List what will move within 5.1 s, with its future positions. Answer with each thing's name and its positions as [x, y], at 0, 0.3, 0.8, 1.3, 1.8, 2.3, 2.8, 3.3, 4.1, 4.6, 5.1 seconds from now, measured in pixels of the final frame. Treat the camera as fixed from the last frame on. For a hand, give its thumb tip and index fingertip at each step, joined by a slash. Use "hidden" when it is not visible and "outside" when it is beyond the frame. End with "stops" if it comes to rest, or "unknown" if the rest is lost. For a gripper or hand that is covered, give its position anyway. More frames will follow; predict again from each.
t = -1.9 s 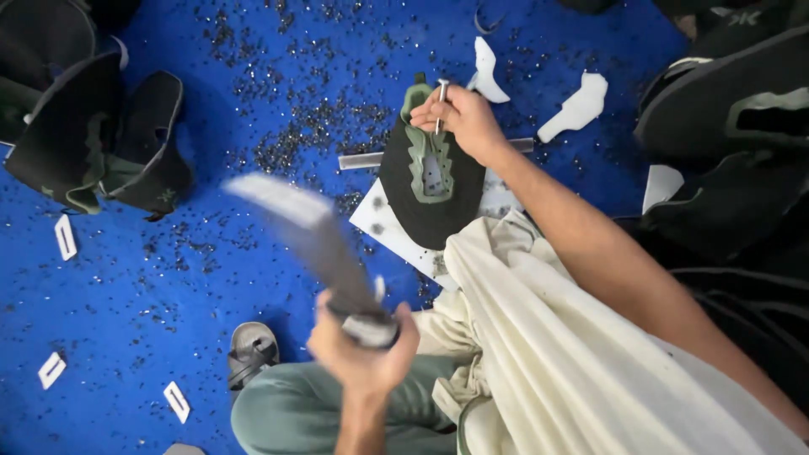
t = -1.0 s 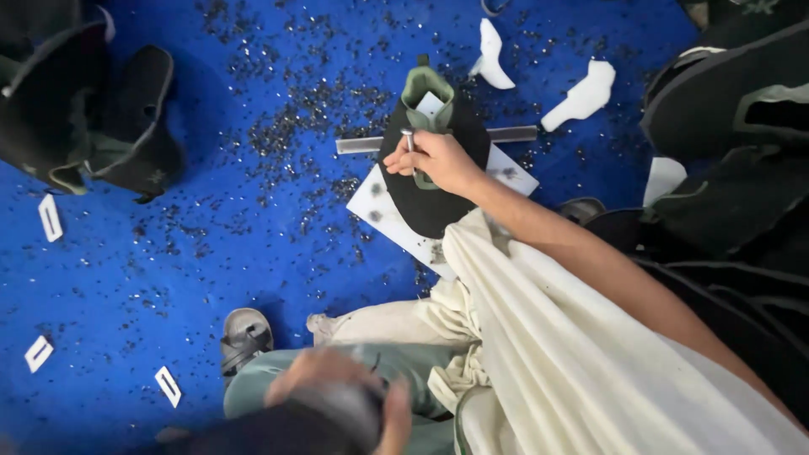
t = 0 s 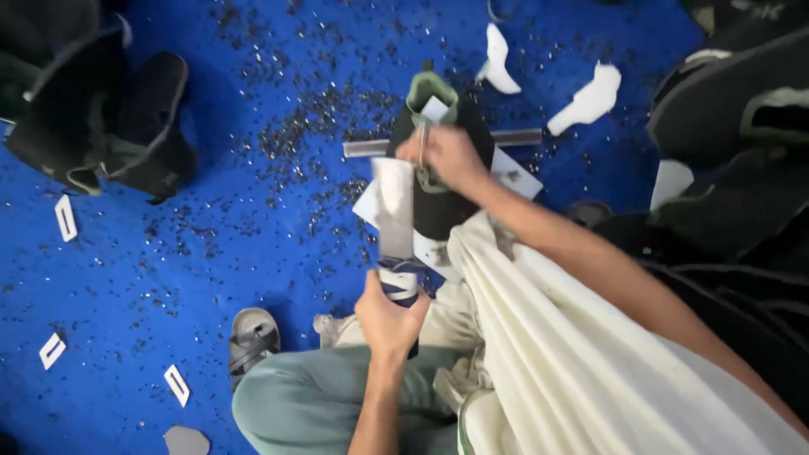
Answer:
flat metal bar with cloth-wrapped handle: [397, 238] [330, 400] [305, 407] [337, 250] [404, 241] [393, 332] stops
small metal hole punch: [422, 143] [416, 126] [420, 111] [422, 96] [450, 102] [501, 97] outside [494, 153] [489, 169] [486, 177] [530, 154]
black shoe upper with green trim: [437, 158] [437, 158] [437, 158] [437, 158] [437, 158] [445, 147] outside outside hidden hidden hidden
black shoe upper with green trim: hidden hidden hidden hidden outside outside outside [412, 206] [434, 141] [438, 132] [473, 103]
left hand: [420, 281]/[395, 272] [395, 317]/[359, 319] [395, 312]/[361, 315] [402, 294]/[368, 284] [420, 291]/[390, 273] [423, 145]/[391, 144] [131, 181]/[102, 166] [377, 211]/[369, 201] [417, 210]/[439, 180] [431, 205]/[424, 185] [411, 187]/[392, 164]
right hand: [414, 139]/[408, 142] [414, 136]/[408, 139] [416, 112]/[413, 119] [417, 89]/[410, 96] [453, 90]/[443, 99] [496, 111]/[487, 98] [591, 10]/outside [470, 189]/[453, 165] [485, 191]/[455, 160] [487, 175]/[473, 158] [527, 158]/[525, 150]

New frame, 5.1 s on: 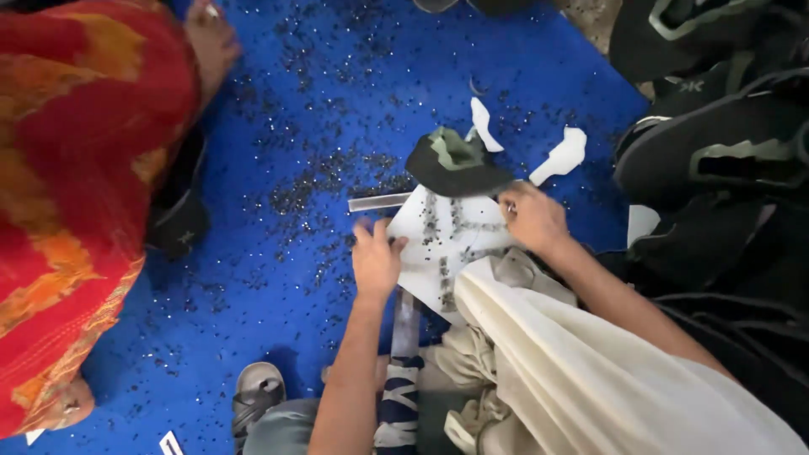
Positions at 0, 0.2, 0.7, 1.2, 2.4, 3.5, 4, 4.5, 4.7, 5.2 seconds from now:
flat metal bar with cloth-wrapped handle: [402, 373] [402, 373] [402, 373] [402, 373] [266, 435] [358, 278] [379, 265] [375, 251] [329, 412] [339, 300]
small metal hole punch: [511, 209] hidden hidden hidden [434, 224] [435, 173] [442, 153] [442, 139] [433, 148] [411, 197]
black shoe upper with green trim: [456, 164] [445, 154] [433, 152] [435, 199] [425, 204] stops
left hand: [402, 241]/[384, 220] [396, 234]/[359, 191] [408, 195]/[400, 146] [422, 271]/[442, 236] [408, 382]/[338, 339] [408, 327]/[378, 316] [418, 314]/[388, 310] [419, 302]/[384, 288] [414, 308]/[365, 295] [398, 340]/[368, 340]
right hand: [508, 212]/[506, 205] [502, 191]/[498, 177] [464, 173]/[465, 130] [475, 251]/[453, 225] [430, 225]/[419, 221] [433, 174]/[428, 177] [435, 156]/[427, 166] [437, 144]/[429, 151] [428, 150]/[426, 155] [410, 192]/[406, 195]

